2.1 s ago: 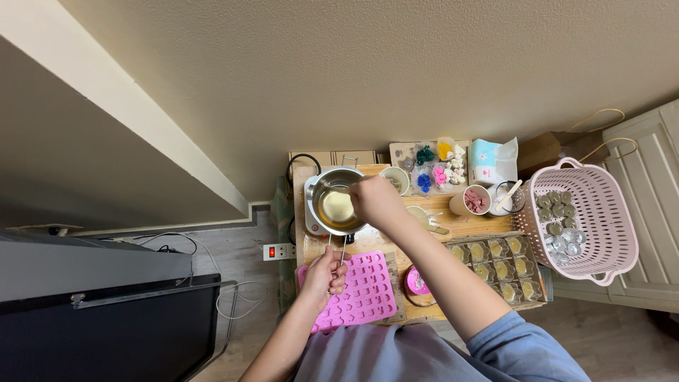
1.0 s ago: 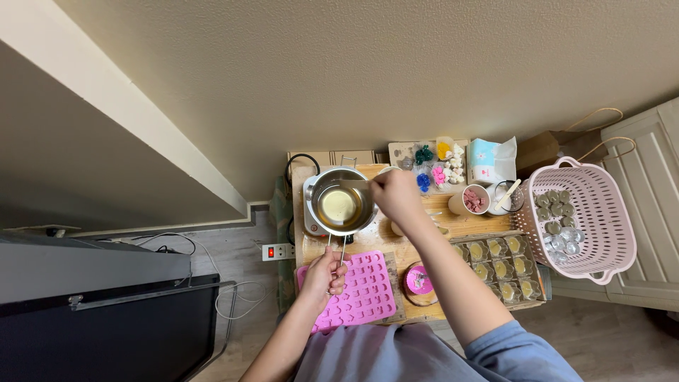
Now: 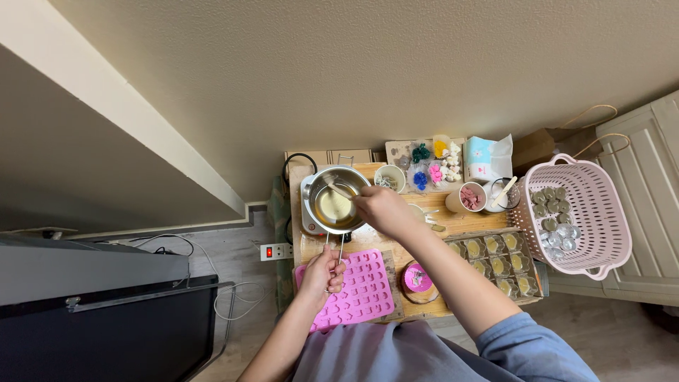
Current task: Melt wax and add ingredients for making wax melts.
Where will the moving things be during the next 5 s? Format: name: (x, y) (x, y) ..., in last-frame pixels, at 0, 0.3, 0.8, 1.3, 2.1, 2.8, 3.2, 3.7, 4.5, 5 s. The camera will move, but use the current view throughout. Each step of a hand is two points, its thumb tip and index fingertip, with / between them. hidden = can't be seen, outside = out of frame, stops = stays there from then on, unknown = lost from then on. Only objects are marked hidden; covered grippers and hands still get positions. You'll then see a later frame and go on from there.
wooden stirring stick: (343, 191) (342, 198) (358, 213) (362, 212) (361, 212) (367, 224) (364, 218) (366, 220) (351, 216) (355, 217)
left hand: (326, 245)/(345, 259) (325, 245)/(344, 259) (324, 245)/(342, 259) (321, 246)/(340, 259) (320, 247)/(339, 260) (321, 247)/(341, 259) (324, 250)/(336, 256) (364, 249)/(376, 256) (367, 242)/(380, 249) (368, 237)/(380, 242)
right hand: (357, 210)/(355, 203) (357, 212)/(355, 205) (374, 221)/(368, 217) (379, 211)/(384, 213) (391, 220)/(393, 222) (384, 238)/(387, 232) (376, 227)/(378, 221) (385, 230)/(380, 225) (469, 192)/(458, 178) (447, 182)/(440, 181)

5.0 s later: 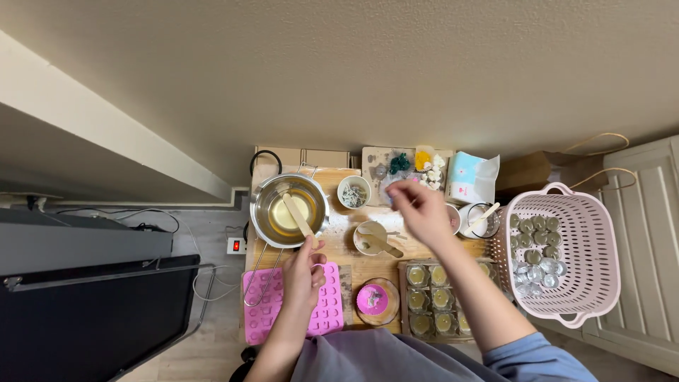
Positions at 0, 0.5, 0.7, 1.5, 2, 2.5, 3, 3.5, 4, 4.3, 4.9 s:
wooden stirring stick: (298, 216) (297, 224) (299, 222) (302, 222) (298, 222) (292, 220) (294, 229) (291, 238) (296, 250) (290, 240) (285, 231)
small clear cup for white wax pieces: (426, 186) (426, 186) (426, 182) (431, 179) (431, 170) (365, 175) hidden hidden hidden hidden (296, 216)
left hand: (308, 239)/(322, 246) (307, 250)/(317, 259) (307, 250)/(317, 259) (310, 252)/(320, 261) (308, 250)/(319, 260) (307, 249)/(317, 254) (307, 249)/(316, 257) (300, 252)/(309, 260) stops
right hand: (392, 193)/(388, 191) (436, 189)/(441, 183) (427, 197)/(437, 184) (431, 189)/(440, 183) (432, 187)/(443, 174) (368, 192)/(370, 167) (317, 206)/(315, 204) (310, 218)/(302, 210) (308, 226)/(298, 205) (299, 212)/(294, 205) (306, 226)/(292, 212)

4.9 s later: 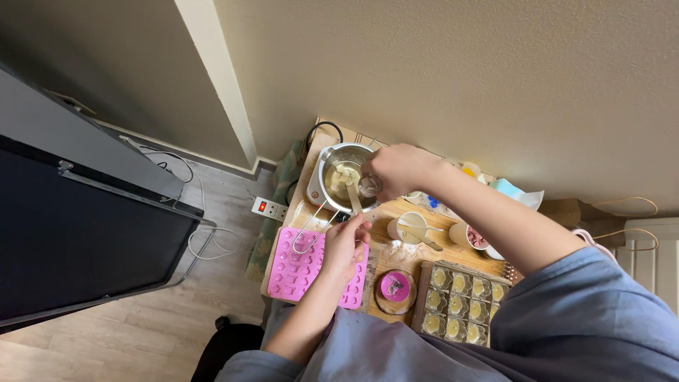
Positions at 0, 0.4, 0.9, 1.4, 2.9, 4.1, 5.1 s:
small clear cup for white wax pieces: (369, 187) (367, 202) (371, 195) hidden (464, 208) hidden hidden
left hand: (360, 216)/(366, 227) (361, 214)/(369, 227) (363, 216)/(370, 227) (363, 219)/(369, 230) (351, 218)/(354, 231) stops
right hand: (383, 197)/(372, 180) (381, 216)/(371, 198) (379, 211)/(365, 188) (363, 187)/(353, 175) (462, 218)/(464, 200) (455, 202)/(461, 195) (461, 204)/(463, 199)

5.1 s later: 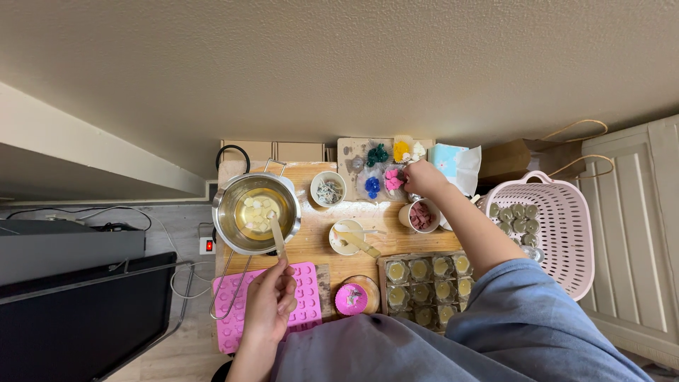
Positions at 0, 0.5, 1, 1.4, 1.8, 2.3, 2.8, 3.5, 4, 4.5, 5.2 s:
white wax piece: hidden (392, 159) (263, 211) hidden hidden hidden hidden hidden hidden hidden hidden
left hand: (280, 262)/(289, 274) (282, 263)/(292, 273) (291, 267)/(303, 277) (291, 266)/(302, 275) (278, 259)/(285, 267) (275, 260)/(281, 267) (277, 263)/(284, 270) stops
right hand: (408, 186)/(409, 180) (389, 168)/(390, 162) (265, 220)/(260, 207) (296, 190)/(291, 179) (423, 177)/(425, 173) (407, 184)/(419, 182) (407, 181)/(410, 179) (328, 184)/(331, 179) (388, 195)/(394, 194) (391, 196)/(405, 190) (262, 231)/(271, 223)

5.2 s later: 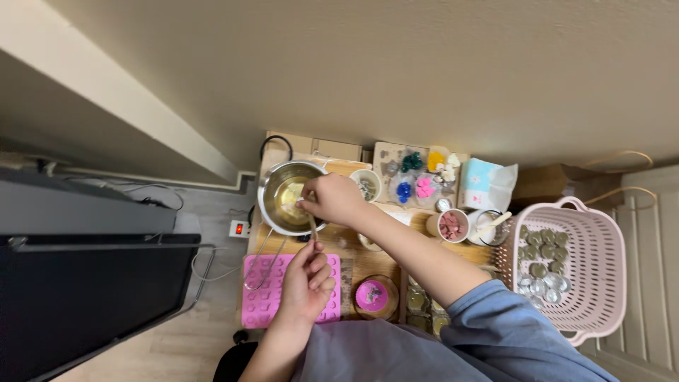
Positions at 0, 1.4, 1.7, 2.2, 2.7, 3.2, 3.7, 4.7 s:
white wax piece: hidden (442, 167) (399, 171) (304, 203) hidden hidden hidden hidden
right hand: (298, 206)/(307, 200) (443, 182)/(445, 179) (395, 178)/(398, 167) (310, 209)/(313, 193) (444, 161)/(447, 155) (436, 166)/(445, 160) (439, 167)/(444, 162) (314, 185)/(317, 181)

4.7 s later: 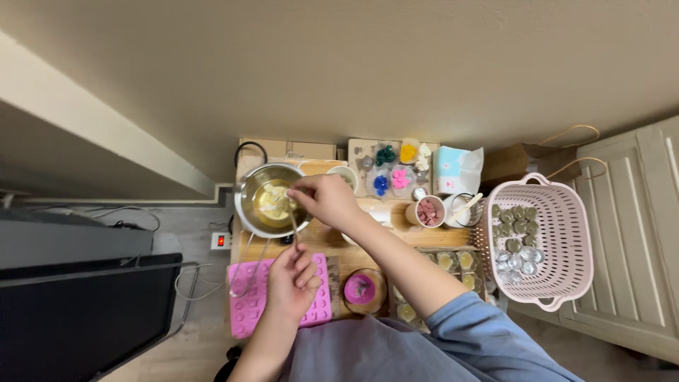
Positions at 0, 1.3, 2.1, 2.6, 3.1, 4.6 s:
wooden stirring stick: (294, 225) (295, 223) (275, 211) (279, 211) (278, 216) (285, 188)
left hand: (295, 245)/(300, 250) (232, 259)/(231, 254) (258, 255)/(267, 257) (244, 242)/(267, 260) stops
right hand: (290, 195)/(293, 190) (312, 236)/(311, 230) (287, 225)/(288, 218) (291, 225)/(290, 216) (294, 228)/(292, 221) (300, 202)/(298, 191)

